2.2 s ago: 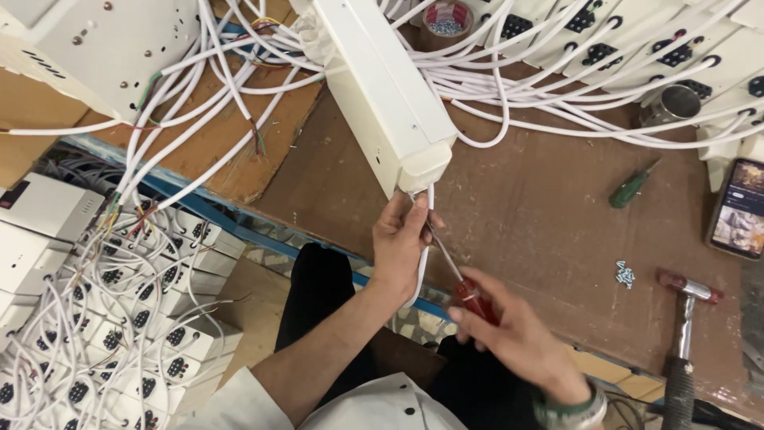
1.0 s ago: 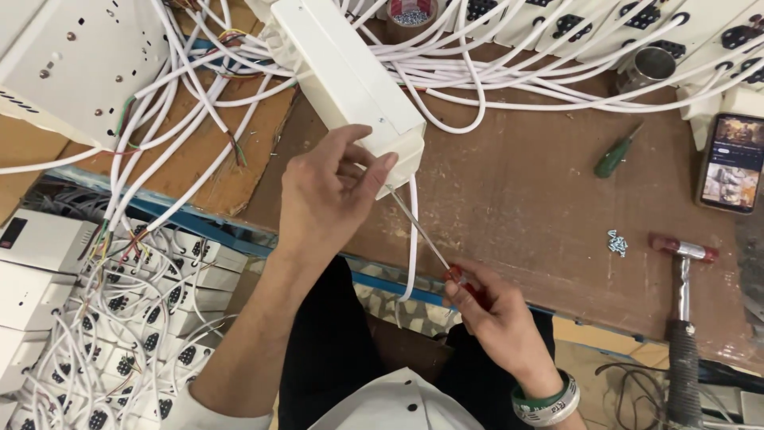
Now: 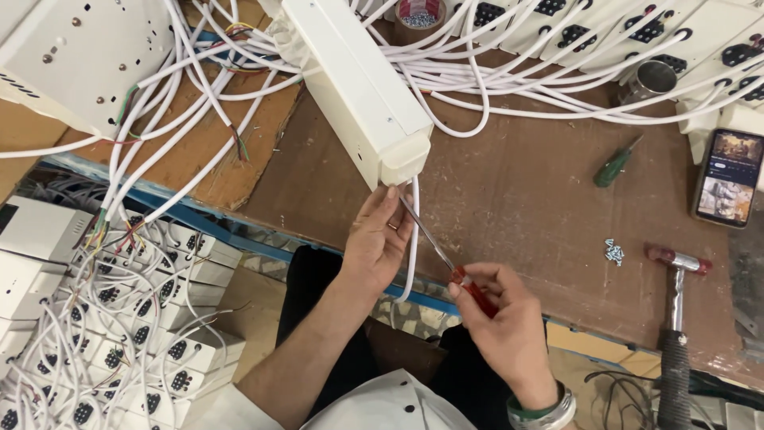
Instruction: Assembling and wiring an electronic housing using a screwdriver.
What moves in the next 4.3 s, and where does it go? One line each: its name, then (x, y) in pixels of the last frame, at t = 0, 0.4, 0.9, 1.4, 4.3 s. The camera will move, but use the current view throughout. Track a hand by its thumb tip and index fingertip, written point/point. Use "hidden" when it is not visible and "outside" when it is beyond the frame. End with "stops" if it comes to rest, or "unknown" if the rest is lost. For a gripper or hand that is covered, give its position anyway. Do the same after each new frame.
right hand: (457, 291)/(464, 273) (448, 295)/(460, 267) (452, 299)/(460, 266) (453, 296)/(453, 267) (500, 392)/(497, 352)

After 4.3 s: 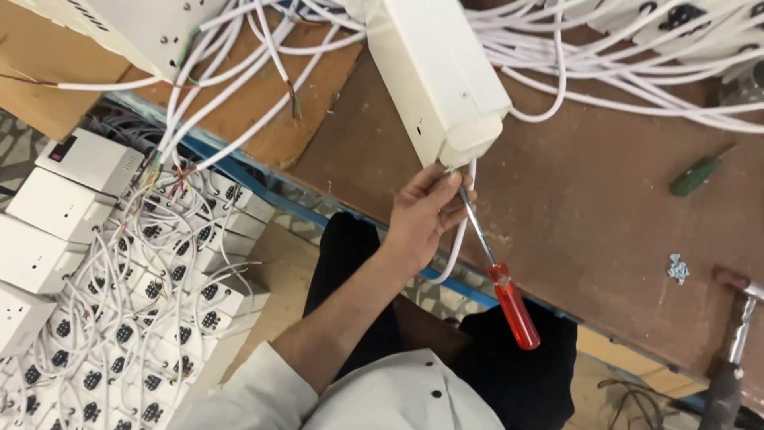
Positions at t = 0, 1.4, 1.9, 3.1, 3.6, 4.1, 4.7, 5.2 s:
red-handled screwdriver: (495, 268) (504, 271) (501, 274) (495, 278) (491, 280) stops
left hand: (453, 178)/(457, 171) (450, 180)/(459, 172) (454, 181)/(463, 170) (445, 190)/(452, 165) stops
right hand: (538, 395)/(539, 354) (498, 292)/(518, 262) (502, 294)/(501, 267) (545, 301)/(502, 283) (492, 307)/(508, 279) (531, 308)/(498, 284) (522, 313)/(508, 280) (493, 312)/(501, 279)

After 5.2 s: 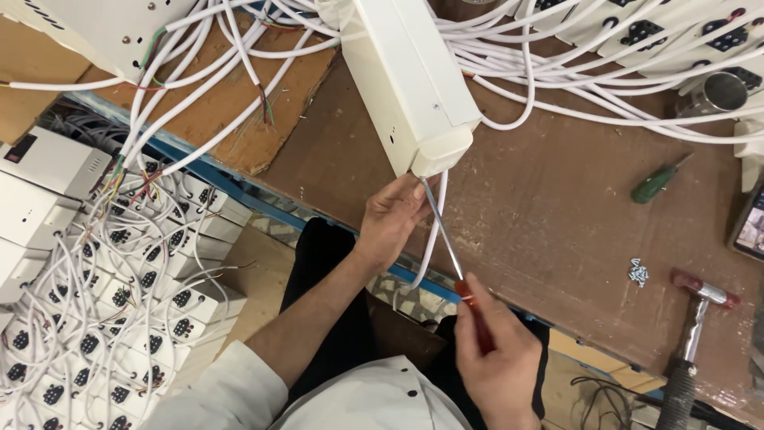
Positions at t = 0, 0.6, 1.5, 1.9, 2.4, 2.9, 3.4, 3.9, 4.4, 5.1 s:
right hand: (468, 308)/(476, 277) (497, 312)/(468, 286) (506, 311)/(477, 293) (470, 314)/(488, 280) (498, 309)/(484, 281) (514, 315)/(506, 280) (477, 318)/(485, 285) (515, 301)/(482, 278) (469, 300)/(476, 277) (496, 305)/(516, 270)

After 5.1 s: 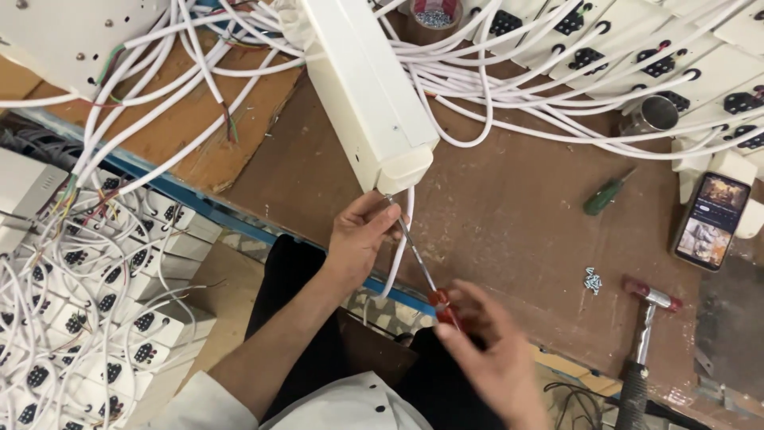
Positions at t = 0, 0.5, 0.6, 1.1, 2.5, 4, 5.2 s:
smartphone with lit screen: (710, 221) (710, 215) (711, 213) (734, 160) (665, 114) (566, 176) (556, 161)
right hand: (455, 319)/(473, 283) (665, 225)/outside (664, 219)/outside (685, 179)/outside (617, 116)/(706, 119) (538, 182)/(586, 154) (431, 41)/(444, 23)

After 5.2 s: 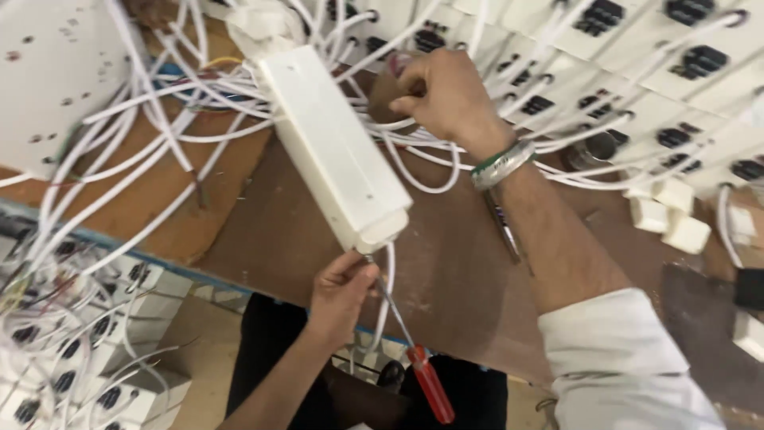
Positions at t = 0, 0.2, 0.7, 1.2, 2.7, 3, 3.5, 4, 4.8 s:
smartphone with lit screen: (501, 225) (501, 225) (501, 225) (501, 225) (629, 155) (632, 145) (630, 145) (629, 147) (505, 239)
brown tape roll holding screws: (400, 84) (420, 95) (428, 76) (593, 199) (569, 192) stops
right hand: (400, 106)/(411, 90) (416, 125)/(423, 106) (444, 119)/(451, 94) (579, 212)/(591, 198) (575, 165)/(639, 152) (590, 141)/(644, 147) (581, 144)/(643, 150) (588, 140)/(641, 145) (500, 253)/(531, 213)

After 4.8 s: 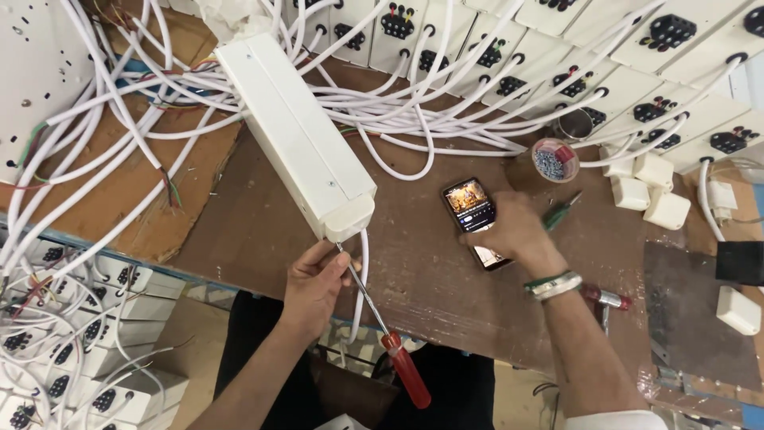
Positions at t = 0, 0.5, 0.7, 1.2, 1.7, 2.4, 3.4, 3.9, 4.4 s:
smartphone with lit screen: (476, 223) (482, 227) (482, 227) (482, 227) (476, 231) (587, 122) (577, 128) (580, 132) (550, 134)
brown tape roll holding screws: (543, 167) (538, 164) (534, 165) (534, 166) (523, 173) stops
right hand: (471, 237)/(501, 197) (518, 172)/(558, 145) (519, 183)/(547, 141) (532, 196)/(547, 139) (459, 253)/(501, 214) (549, 126)/(598, 133) (534, 134)/(580, 138) (547, 131)/(588, 134) (378, 380)/(389, 337)

